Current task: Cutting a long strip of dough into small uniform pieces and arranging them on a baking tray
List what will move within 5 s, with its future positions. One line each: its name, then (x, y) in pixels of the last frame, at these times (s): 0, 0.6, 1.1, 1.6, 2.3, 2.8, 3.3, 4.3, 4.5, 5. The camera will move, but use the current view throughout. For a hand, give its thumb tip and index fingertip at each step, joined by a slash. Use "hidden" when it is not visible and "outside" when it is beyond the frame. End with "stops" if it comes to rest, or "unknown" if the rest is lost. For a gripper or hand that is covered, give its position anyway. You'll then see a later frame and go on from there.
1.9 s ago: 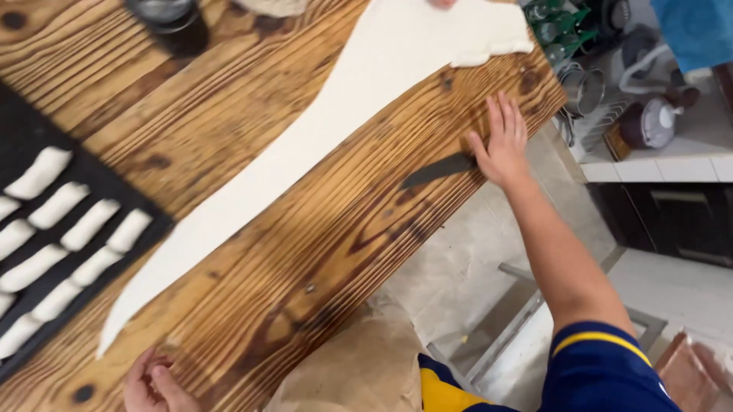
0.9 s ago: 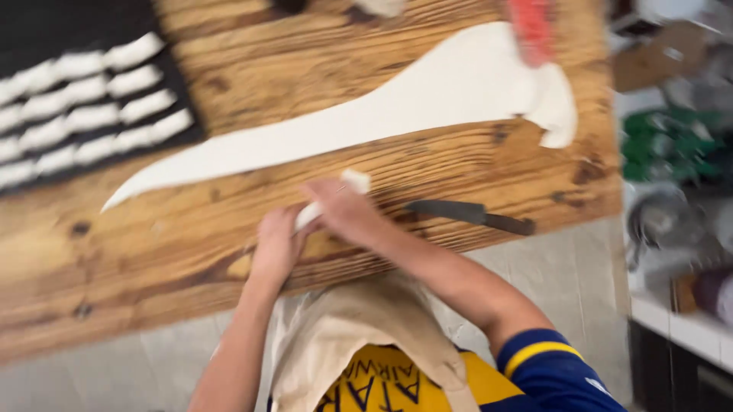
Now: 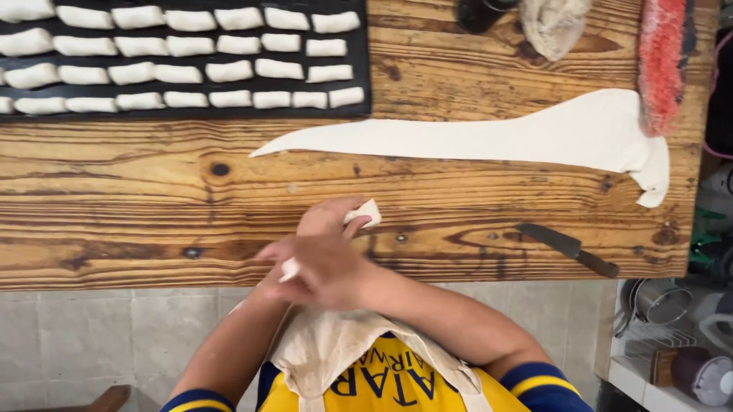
small dough piece: (343, 215) (232, 219) (192, 176) (150, 131) outside outside stops
small dough piece: (290, 270) (418, 218) (410, 214) (411, 175) outside outside stops
small squarish dough piece: (365, 213) (364, 214) (364, 214) (364, 214) (364, 214) (364, 214) (356, 221) (377, 188) (343, 95) outside
left hand: (368, 220)/(364, 204) (240, 217)/(243, 198) (233, 161)/(230, 124) (150, 130)/(165, 142) outside (166, 138)/(168, 122) (221, 187)/(223, 163) outside outside outside
right hand: (271, 293)/(268, 255) (408, 215)/(413, 199) (416, 196)/(437, 170) (410, 167)/(408, 160) outside (389, 198)/(389, 178) (355, 220)/(354, 210) (371, 185)/(371, 176) (328, 93)/(339, 74) outside

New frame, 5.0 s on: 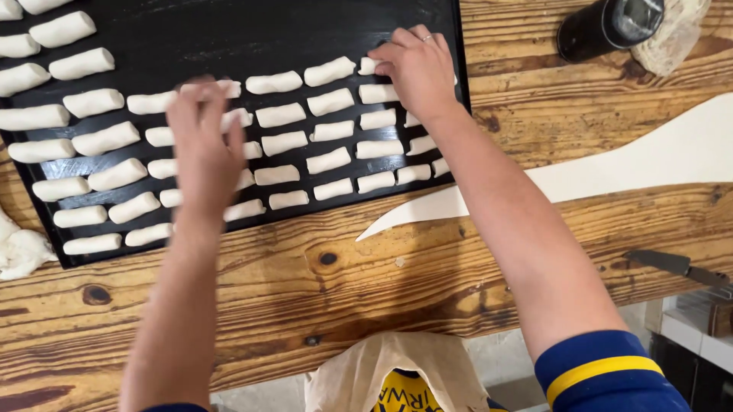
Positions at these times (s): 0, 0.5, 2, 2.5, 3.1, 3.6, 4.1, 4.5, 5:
long strip of dough: (613, 172) (602, 184) (529, 164) (593, 165) (610, 170) (610, 170) (609, 165) (591, 165) (606, 158)
small squarish dough piece: (371, 65) (391, 68) stops
left hand: (239, 119)/(238, 94) (404, 226)/(394, 216) unknown
right hand: (375, 64)/(372, 51) (468, 277)/(465, 263) outside outside outside (592, 260)/(579, 235) (576, 192)/(579, 158) (625, 191)/(635, 155) (658, 191)/(666, 158)

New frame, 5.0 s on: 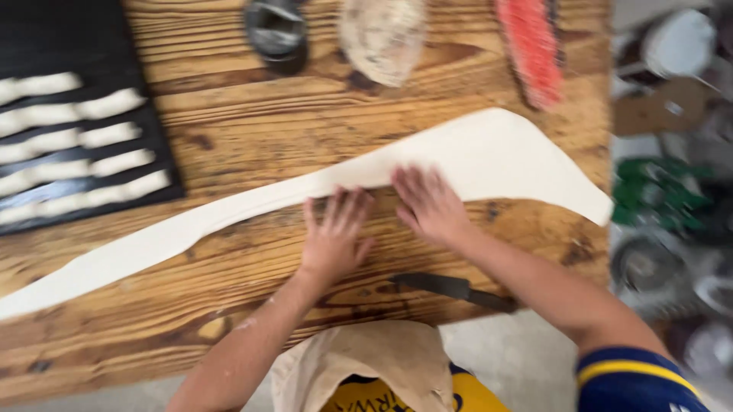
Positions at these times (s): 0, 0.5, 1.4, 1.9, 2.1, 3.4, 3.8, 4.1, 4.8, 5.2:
black kitchen knife: (456, 288) (456, 288) (456, 288) (456, 288) (462, 286) (324, 192) (370, 216) (401, 232) (510, 228) (518, 224)
long strip of dough: (366, 172) (388, 153) (385, 165) (374, 163) (352, 157) stops
left hand: (372, 239)/(372, 197) (430, 200)/(431, 155) (515, 204)/(540, 168) (386, 215)/(390, 175) (282, 241)/(260, 211) (277, 233)/(257, 199) (289, 232)/(272, 194) (281, 228)/(270, 193) (334, 215)/(316, 175) (394, 199)/(375, 155)
right hand: (399, 209)/(399, 173) (492, 138)/(527, 103) (568, 171)/(583, 143) (561, 191)/(585, 163) (471, 300)/(483, 263) (366, 219)/(328, 189) (356, 212)/(310, 183) (419, 260)/(408, 224) (508, 252)/(523, 218) (513, 247)/(534, 216)

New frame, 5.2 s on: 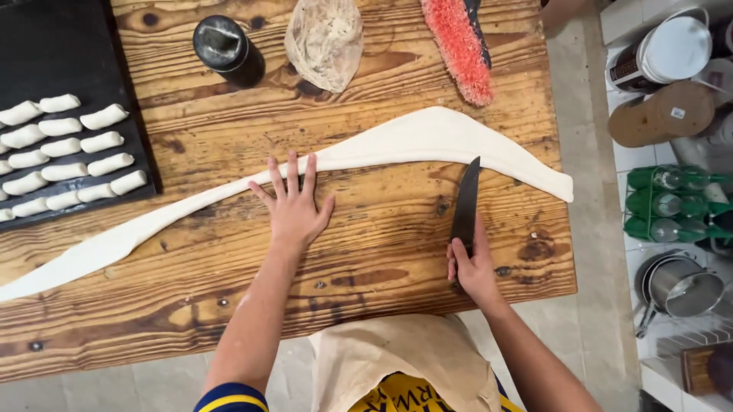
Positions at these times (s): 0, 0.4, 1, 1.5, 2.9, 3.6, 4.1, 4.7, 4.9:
black kitchen knife: (464, 220) (466, 216) (394, 205) (232, 173) (588, 171) (566, 187) (559, 205) (503, 304) (457, 274)
small dough end scrap: hidden hidden hidden hidden hidden (584, 183) (552, 184) (413, 290) (304, 301)
left hand: (335, 196)/(314, 156) (396, 175)/(381, 136) (251, 233)/(224, 201) (241, 225)/(216, 195) (372, 216)/(362, 179) (528, 190)/(539, 156) (537, 184)/(544, 169) (422, 283)/(422, 277) (320, 294)/(329, 295)
right hand: (458, 242)/(477, 211) (458, 240)/(478, 210) (406, 224)/(395, 188) (285, 158)/(256, 168) (640, 206)/(592, 173) (545, 220)/(566, 187) (542, 257)/(553, 214) (493, 316)/(513, 283) (450, 288)/(467, 252)

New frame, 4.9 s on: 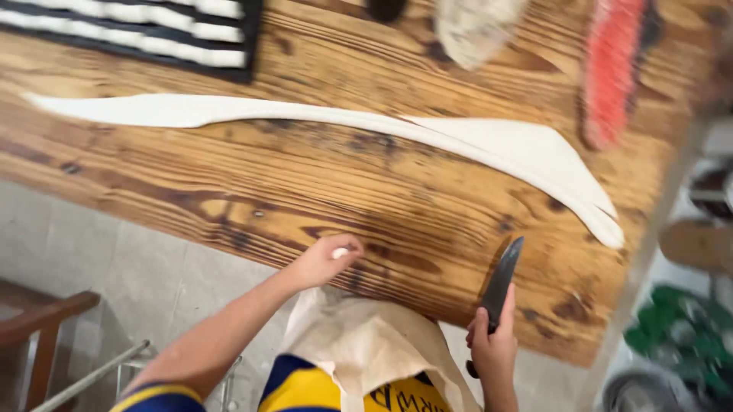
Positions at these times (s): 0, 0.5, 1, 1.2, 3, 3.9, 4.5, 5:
black kitchen knife: (496, 298) (289, 176) (246, 129) (242, 152) (289, 216) (339, 148) (390, 166) (472, 184)
tapered dough offcut: hidden hidden (138, 117) (83, 105) hidden hidden hidden hidden
left hand: (356, 253)/(362, 258) (263, 144)/(254, 111) (255, 126)/(250, 115) (168, 100)/(159, 95) (197, 147)/(199, 118) (296, 148)/(300, 115) (293, 148)/(299, 120) (294, 150)/(304, 121)
right hand: (479, 307)/(510, 282) (288, 208)/(287, 164) (234, 164)/(238, 119) (223, 179)/(235, 134) (270, 233)/(294, 201) (325, 186)/(339, 142) (383, 211)/(395, 164) (446, 236)/(464, 189)

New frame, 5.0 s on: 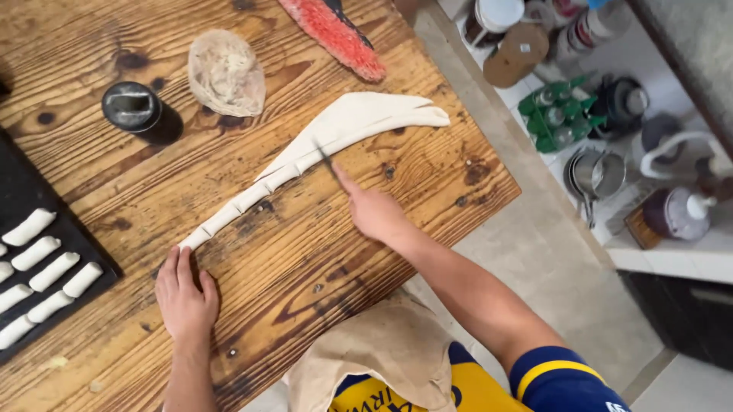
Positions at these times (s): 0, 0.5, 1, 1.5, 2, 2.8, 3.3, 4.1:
black kitchen knife: (329, 164) (360, 141) (390, 140) (434, 130) (443, 140) (405, 226) stops
small dough piece: (196, 238) (196, 238) (196, 238) (196, 238) (196, 238) (196, 238) (193, 268) (222, 304)
small dough piece: (222, 219) (222, 219) (222, 219) (222, 219) (222, 219) (222, 219) (197, 262) hidden
left hand: (202, 272)/(186, 247) (205, 270)/(187, 247) (205, 267)/(190, 245) (204, 268)/(192, 245) (203, 267)/(191, 244) (213, 259)/(187, 234) (185, 277)/(189, 266) (249, 331)/(242, 294)
right hand: (348, 208)/(327, 171) (390, 192)/(370, 149) (410, 174)/(400, 135) (448, 175)/(442, 130) (459, 177)/(446, 134) (247, 262)/(230, 230) (190, 270)/(192, 264) (216, 318)/(212, 295)

